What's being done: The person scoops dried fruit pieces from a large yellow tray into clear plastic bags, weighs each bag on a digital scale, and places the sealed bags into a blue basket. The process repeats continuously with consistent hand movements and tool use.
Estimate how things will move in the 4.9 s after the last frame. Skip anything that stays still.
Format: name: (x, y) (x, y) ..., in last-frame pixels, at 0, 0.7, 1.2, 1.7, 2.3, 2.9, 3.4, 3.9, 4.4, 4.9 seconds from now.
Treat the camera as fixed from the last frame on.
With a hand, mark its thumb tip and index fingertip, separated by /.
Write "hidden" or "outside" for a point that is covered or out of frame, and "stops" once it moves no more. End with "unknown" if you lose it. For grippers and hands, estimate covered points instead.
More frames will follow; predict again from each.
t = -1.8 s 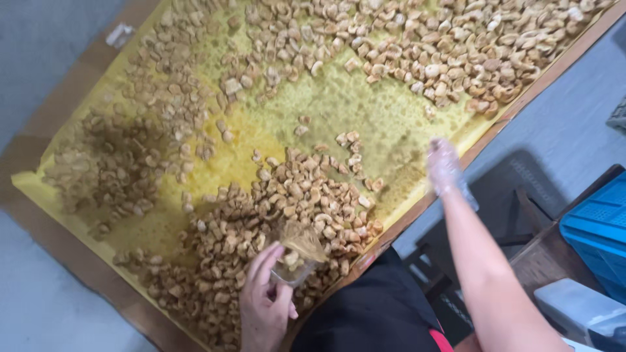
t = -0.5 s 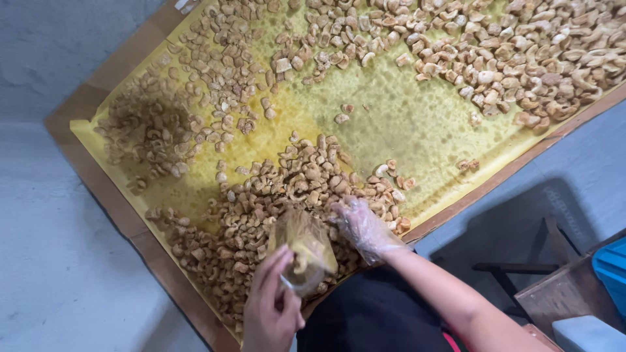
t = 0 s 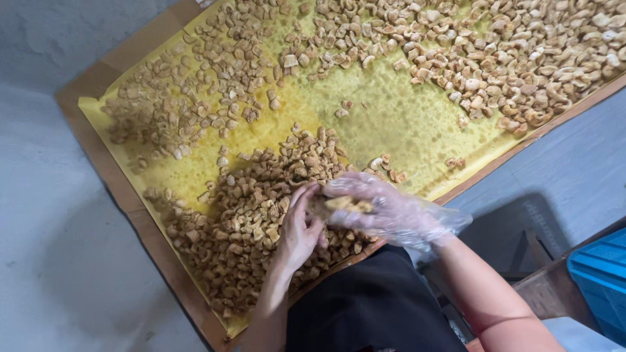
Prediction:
clear pouch of dried fruit: (323, 207) (325, 209) (321, 209) (352, 217) outside outside outside outside outside outside
left hand: (318, 223)/(314, 189) (322, 222)/(316, 192) (310, 222)/(310, 188) (340, 225)/(350, 195) outside outside outside outside outside outside
right hand: (345, 222)/(331, 193) (340, 181)/(328, 174) (394, 161)/(389, 160) (413, 199)/(408, 194) outside outside outside outside outside outside

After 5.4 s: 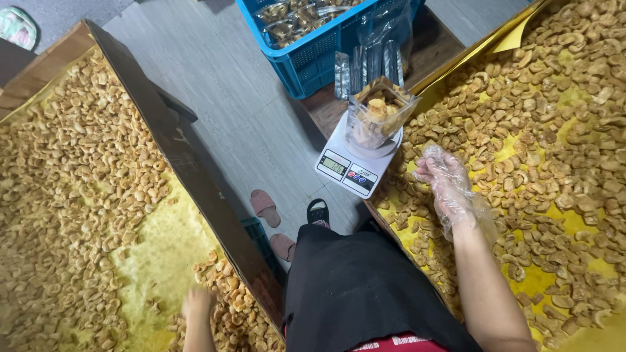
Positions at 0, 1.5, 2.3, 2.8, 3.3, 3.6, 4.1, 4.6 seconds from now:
clear pouch of dried fruit: (377, 115) (377, 115) (368, 199) (351, 220) (346, 226) (340, 227) (289, 153) outside
left hand: (220, 274)/(209, 282) (258, 188)/(233, 160) (373, 146)/(359, 145) (355, 165)/(352, 149) (348, 173)/(336, 169) (312, 170)/(303, 160) (265, 123)/(283, 119) outside
right hand: (430, 159)/(427, 152) (417, 166)/(416, 159) (403, 165)/(395, 141) (383, 167)/(373, 163) (378, 175)/(370, 168) (377, 181)/(364, 169) (365, 138)/(353, 127) (374, 111)/(375, 118)

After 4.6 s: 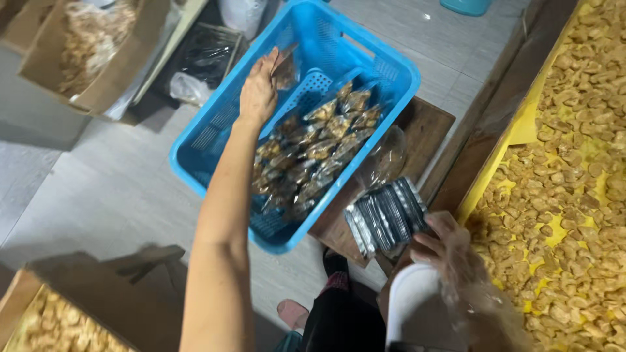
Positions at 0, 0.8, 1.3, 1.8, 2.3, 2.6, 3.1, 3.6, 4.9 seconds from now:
clear pouch of dried fruit: (285, 70) (307, 84) (307, 84) (307, 84) hidden hidden hidden hidden hidden
small bunch of empty silver pouches: (358, 231) (358, 231) (358, 231) (364, 210) (338, 209) (348, 232) outside outside (346, 300)
left hand: (273, 78)/(277, 48) (363, 139)/(364, 109) (491, 288)/(483, 275) (358, 206)/(348, 196) (332, 204)/(333, 210) (333, 224)/(335, 227) outside outside outside
right hand: (441, 225)/(431, 216) (423, 181)/(424, 173) (400, 214)/(416, 181) (467, 227)/(460, 218) (431, 229)/(428, 213) (425, 223)/(417, 206) outside outside (345, 277)/(328, 254)

